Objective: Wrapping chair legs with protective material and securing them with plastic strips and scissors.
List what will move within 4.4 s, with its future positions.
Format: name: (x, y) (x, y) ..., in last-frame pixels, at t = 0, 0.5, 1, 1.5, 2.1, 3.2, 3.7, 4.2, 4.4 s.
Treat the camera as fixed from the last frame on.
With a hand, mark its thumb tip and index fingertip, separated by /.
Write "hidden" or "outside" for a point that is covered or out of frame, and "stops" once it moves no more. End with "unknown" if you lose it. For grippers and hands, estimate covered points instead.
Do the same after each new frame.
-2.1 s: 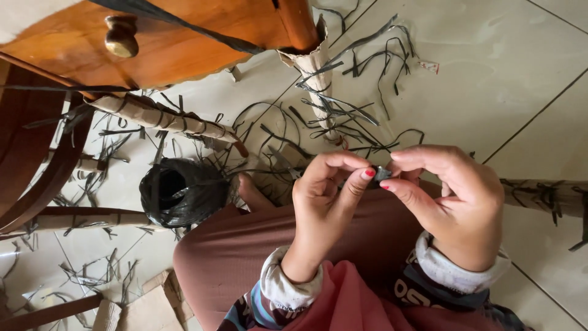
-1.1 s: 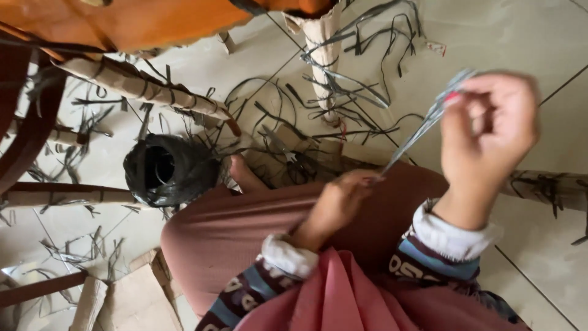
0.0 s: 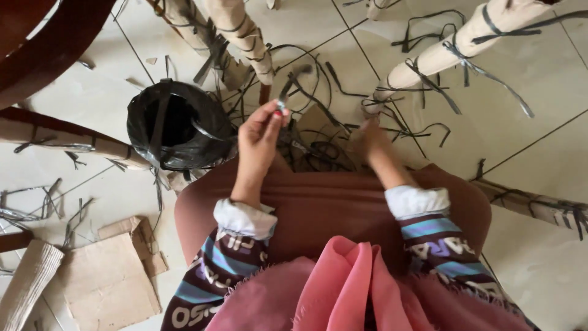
black-handled scissors: (317, 149) (325, 152) (386, 138) (394, 112) (370, 109) (400, 122) (364, 134) (348, 135) (349, 134)
black plastic strip: (290, 85) (284, 83) (321, 89) (333, 100) (302, 86) (338, 103) (325, 103) (325, 108) (325, 109)
left hand: (279, 114)/(281, 101) (288, 113)/(292, 102) (309, 119)/(308, 106) (323, 135)/(328, 126) (316, 116)/(320, 115) (319, 133)/(327, 123) (316, 117)/(316, 119) (318, 116)/(317, 122) (316, 117)/(317, 125)
right hand: (361, 139)/(362, 136) (344, 152)/(345, 151) (402, 154)/(412, 146) (383, 143)/(401, 116) (366, 153)/(388, 105) (410, 161)/(398, 148) (351, 160)/(362, 161) (341, 154)/(357, 166) (342, 160)/(359, 165)

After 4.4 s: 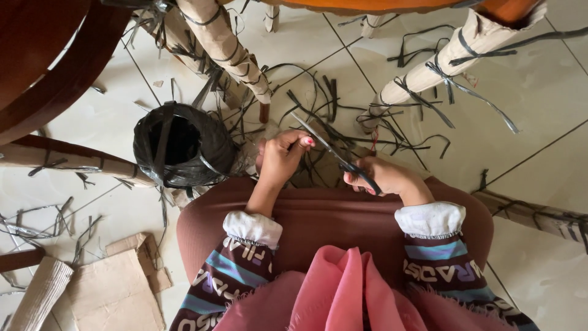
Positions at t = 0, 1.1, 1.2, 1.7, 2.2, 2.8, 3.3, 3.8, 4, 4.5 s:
black-handled scissors: (339, 158) (367, 118) (382, 120) (399, 115) (333, 157) (323, 162) (324, 157) (327, 156) (341, 135) (345, 138)
black plastic strip: (320, 131) (323, 132) (314, 128) (294, 109) (287, 107) (308, 128) (312, 123) (311, 135) (326, 147) (327, 156)
left hand: (312, 138)/(313, 146) (280, 128)/(286, 128) (250, 122)/(257, 121) (258, 121)/(260, 113) (271, 122)/(258, 109) (306, 139)/(267, 108) (306, 133)/(295, 130) (303, 134)/(296, 131) (319, 153)/(308, 130) (328, 163)/(320, 127)
right hand: (338, 178)/(355, 183) (377, 137)/(382, 124) (388, 132)/(393, 120) (399, 130)/(400, 126) (340, 178)/(347, 174) (323, 180)/(340, 188) (324, 168)/(344, 183) (328, 174)/(349, 185) (328, 155)/(339, 156) (335, 165)/(335, 154)

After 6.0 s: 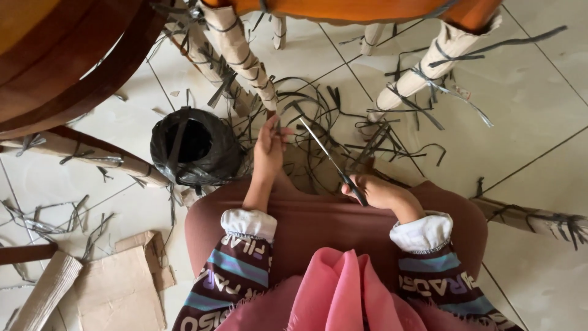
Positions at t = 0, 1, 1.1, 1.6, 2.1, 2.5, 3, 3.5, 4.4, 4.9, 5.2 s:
black-handled scissors: (336, 166) (339, 176) (337, 175) (330, 170) (329, 169) (336, 160) (338, 159) (360, 140) (349, 141) stops
black plastic strip: (317, 152) (308, 148) (309, 152) (311, 157) (310, 155) (311, 137) (318, 144) (324, 151) (343, 161) (405, 197) (391, 265)
left hand: (274, 135)/(275, 116) (281, 131)/(242, 107) (285, 134)/(248, 107) (305, 143)/(257, 109) (301, 143)/(271, 110) (308, 141)/(313, 134) (313, 143)/(317, 147) (318, 154)/(323, 151) (313, 170)/(308, 151) (300, 193)/(281, 180) (249, 183)/(236, 183)
right hand: (342, 186)/(356, 195) (345, 193)/(362, 205) (345, 191)/(361, 205) (334, 188)/(348, 201) (331, 190)/(354, 207) (338, 180)/(348, 197) (354, 170)/(343, 194) (346, 169)/(362, 184) (387, 166)/(389, 154) (414, 200)/(420, 191) (387, 284)/(374, 275)

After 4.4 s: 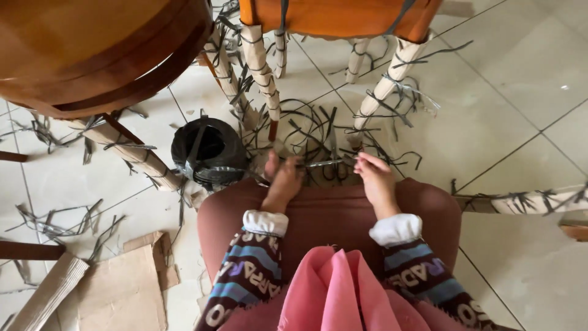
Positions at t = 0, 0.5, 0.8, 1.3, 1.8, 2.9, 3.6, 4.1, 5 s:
black plastic strip: (326, 163) (376, 181) (363, 219) (343, 243) (319, 259) (294, 214) (257, 155) (259, 162) (261, 167)
left hand: (301, 174)/(296, 157) (289, 187)/(273, 182) (244, 183)/(233, 186) (275, 195)/(276, 199) (301, 152)/(300, 159) (285, 224)/(287, 216) (258, 162)/(252, 155) (254, 168)/(255, 164) (259, 175)/(254, 155)
right hand: (361, 162)/(362, 153) (383, 183)/(386, 173) (362, 239)/(350, 228) (341, 281)/(325, 274) (323, 311)/(305, 304) (289, 220)/(285, 194) (260, 158)/(260, 157) (260, 171)/(266, 164) (269, 173)/(269, 174)

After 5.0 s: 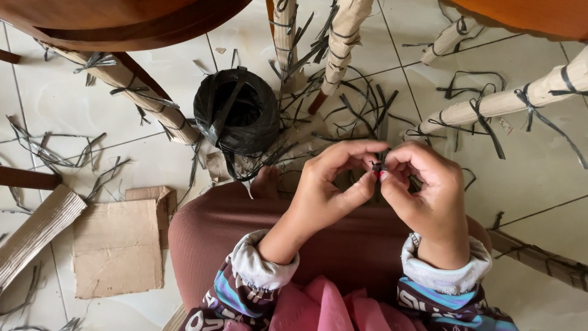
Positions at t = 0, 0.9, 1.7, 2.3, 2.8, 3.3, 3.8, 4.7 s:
black plastic strip: (380, 162) (375, 164) (368, 168) (363, 174) (384, 163) (355, 144) (330, 137) (346, 131)
left hand: (378, 173)/(382, 146) (365, 166)/(365, 160) (363, 161)/(368, 154) (322, 131)/(329, 126) (357, 176)/(357, 174) (310, 124)/(321, 140) (277, 113)/(289, 122) (301, 119)/(311, 134)
right hand: (382, 170)/(384, 172) (378, 165)/(381, 171) (380, 164)/(393, 164) (394, 149)/(400, 148) (426, 142)/(422, 145) (431, 133)/(429, 150) (373, 157)/(388, 140) (385, 140)/(389, 147)

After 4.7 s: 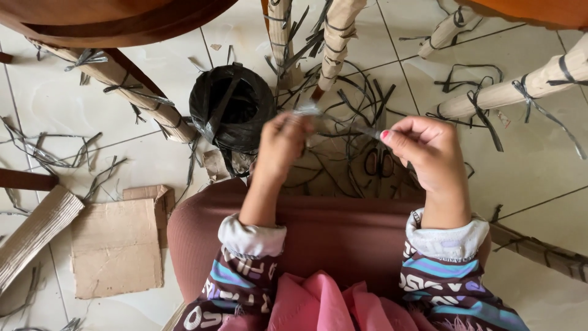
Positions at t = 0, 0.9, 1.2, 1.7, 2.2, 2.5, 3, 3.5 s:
black plastic strip: (345, 124) (342, 131) (347, 133) (363, 137) (368, 138) (366, 139) (362, 136) (350, 141)
left hand: (299, 112)/(309, 128) (339, 121)/(303, 138) (353, 130)/(317, 148) (361, 145)/(329, 160) (363, 145)/(331, 163) (363, 146)/(332, 164) (362, 142)/(327, 161) (364, 146)/(334, 159)
right hand: (385, 133)/(389, 140) (362, 156)/(364, 164) (362, 147)/(365, 143) (365, 145)/(371, 126) (361, 143)/(371, 137) (359, 146)/(370, 142) (365, 140)/(375, 137) (357, 148)/(367, 111)

